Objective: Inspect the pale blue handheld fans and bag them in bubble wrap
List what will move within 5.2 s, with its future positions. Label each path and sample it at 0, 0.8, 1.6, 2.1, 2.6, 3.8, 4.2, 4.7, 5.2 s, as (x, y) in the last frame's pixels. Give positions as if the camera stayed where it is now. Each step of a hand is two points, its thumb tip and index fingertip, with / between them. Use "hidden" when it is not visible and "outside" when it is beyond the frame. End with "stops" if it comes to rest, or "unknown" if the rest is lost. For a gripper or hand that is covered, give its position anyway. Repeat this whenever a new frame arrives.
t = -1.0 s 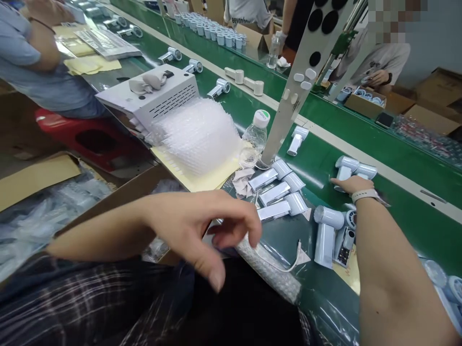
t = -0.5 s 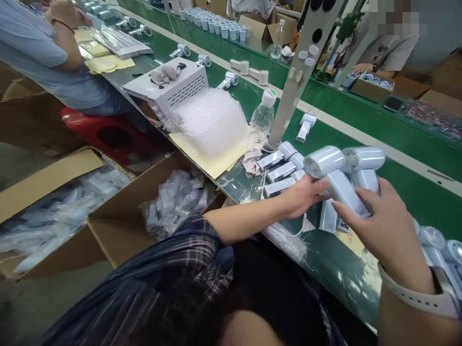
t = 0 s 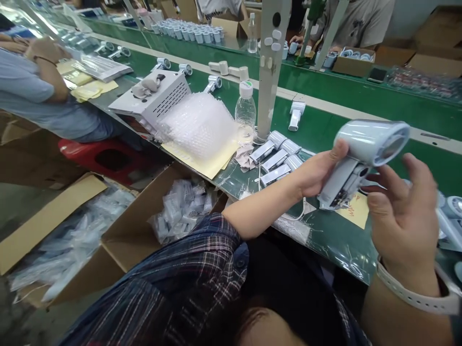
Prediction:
pale blue handheld fan: (357, 159) (275, 152) (265, 155) (261, 161) (258, 158) (275, 175) stops
pale blue handheld fan: (319, 137) (288, 144) (278, 146) (272, 147) (294, 169) (286, 180) (283, 179) stops
white charging cable: (292, 217) (274, 210) (275, 207) (278, 213) (242, 183) stops
left hand: (291, 130)/(322, 154) (219, 131)/(245, 165) (207, 134)/(236, 166) (197, 146)/(233, 171) (225, 165)/(229, 171) (250, 183)/(246, 183) (245, 183)/(249, 178) stops

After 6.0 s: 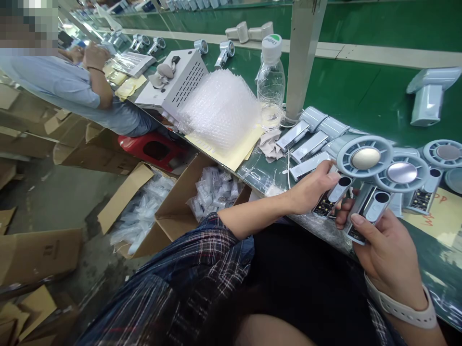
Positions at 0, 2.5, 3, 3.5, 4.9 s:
pale blue handheld fan: (348, 173) (198, 134) (203, 135) (195, 136) (240, 138)
pale blue handheld fan: (386, 189) hidden (284, 165) stops
clear plastic bottle with white cap: (271, 83) hidden hidden (235, 60) (274, 74)
small whitish wiping cloth: (271, 143) (271, 143) (271, 143) (271, 143) (222, 180)
left hand: (296, 174)/(298, 174) (162, 164)/(176, 159) (166, 161)/(182, 161) (156, 159)/(176, 161) (197, 146)/(216, 162)

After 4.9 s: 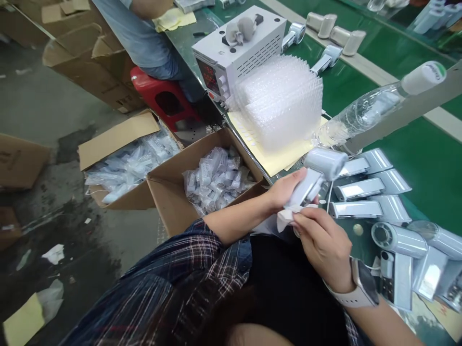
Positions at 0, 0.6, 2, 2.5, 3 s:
pale blue handheld fan: (314, 179) outside (451, 282) (444, 280) (435, 275)
pale blue handheld fan: (400, 255) (455, 295) outside outside outside
small whitish wiping cloth: (287, 218) (356, 218) stops
left hand: (256, 162)/(263, 185) (358, 229)/(324, 191) (378, 277)/(339, 238) (365, 274)/(335, 238) (359, 269)/(330, 233)
right hand: (249, 217)/(239, 217) (325, 264)/(338, 255) (402, 314)/(387, 290) (413, 313)/(380, 285) (405, 310)/(387, 290)

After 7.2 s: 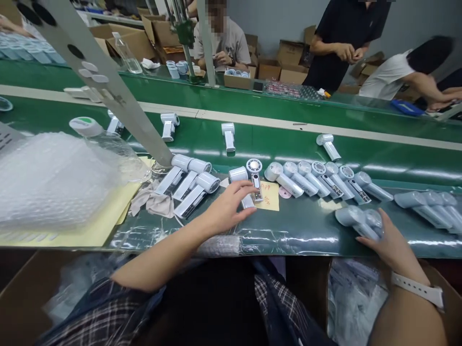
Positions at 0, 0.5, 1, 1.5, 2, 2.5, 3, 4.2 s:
pale blue handheld fan: (328, 145) (328, 145) (225, 108) (122, 160) (65, 210) (23, 223) (31, 211) hidden
pale blue handheld fan: (229, 136) (229, 136) (229, 136) (187, 156) (169, 176) (161, 174) (160, 178) hidden
white charging cable: hidden (167, 201) (167, 201) (167, 201) (198, 216) (168, 228) (164, 236) (169, 233)
left hand: (203, 213)/(207, 198) (203, 221)/(209, 207) (202, 238)/(206, 210) (109, 195)/(148, 174) (69, 216)/(135, 196) (60, 195)/(129, 203) (48, 219)/(131, 212) unknown
right hand: (305, 239)/(326, 220) (290, 133)/(290, 136) (189, 141)/(194, 138) (156, 203)/(160, 180) (166, 219)/(168, 220) (141, 247)/(154, 254) (146, 243)/(151, 259) (148, 242)/(156, 255)

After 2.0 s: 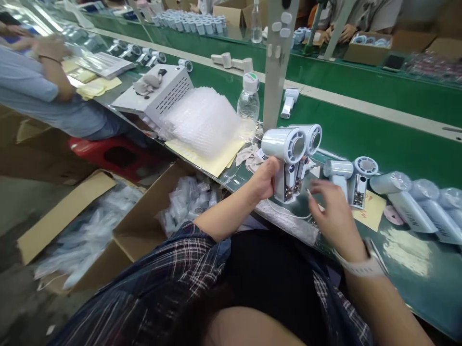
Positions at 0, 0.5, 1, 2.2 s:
pale blue handheld fan: (305, 154) (270, 152) (259, 144) hidden
pale blue handheld fan: (286, 159) (275, 154) (276, 157) hidden
white charging cable: (303, 214) (275, 210) (274, 216) (277, 215)
left hand: (222, 160)/(251, 165) (213, 141)/(243, 169) (210, 156)/(244, 178) unknown
right hand: (255, 199)/(254, 200) (238, 211)/(239, 222) (245, 211)/(243, 227) (246, 211)/(245, 225)

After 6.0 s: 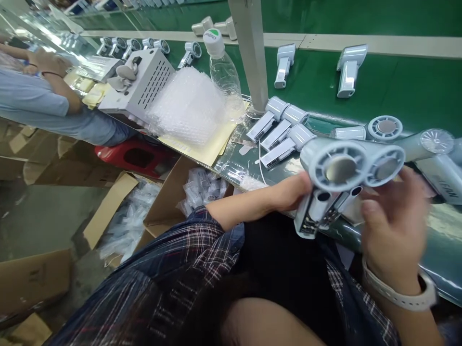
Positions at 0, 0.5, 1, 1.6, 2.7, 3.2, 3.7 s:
pale blue handheld fan: (365, 181) (440, 183) (413, 188) (394, 185) (368, 180) (376, 191) (390, 190)
pale blue handheld fan: (326, 183) (326, 152) (329, 162) (321, 162) (302, 151) (319, 166) (345, 169)
left hand: (266, 183)/(277, 204) (266, 179)/(266, 163) (278, 200)/(271, 172) (275, 196)/(269, 171) (264, 179)/(258, 167) (258, 163)/(255, 164) unknown
right hand: (301, 203)/(316, 182) (319, 191)/(329, 178) (316, 205)/(312, 190) (306, 205)/(305, 187) (301, 197)/(300, 186) (365, 196)/(289, 194) (348, 190)/(314, 186)

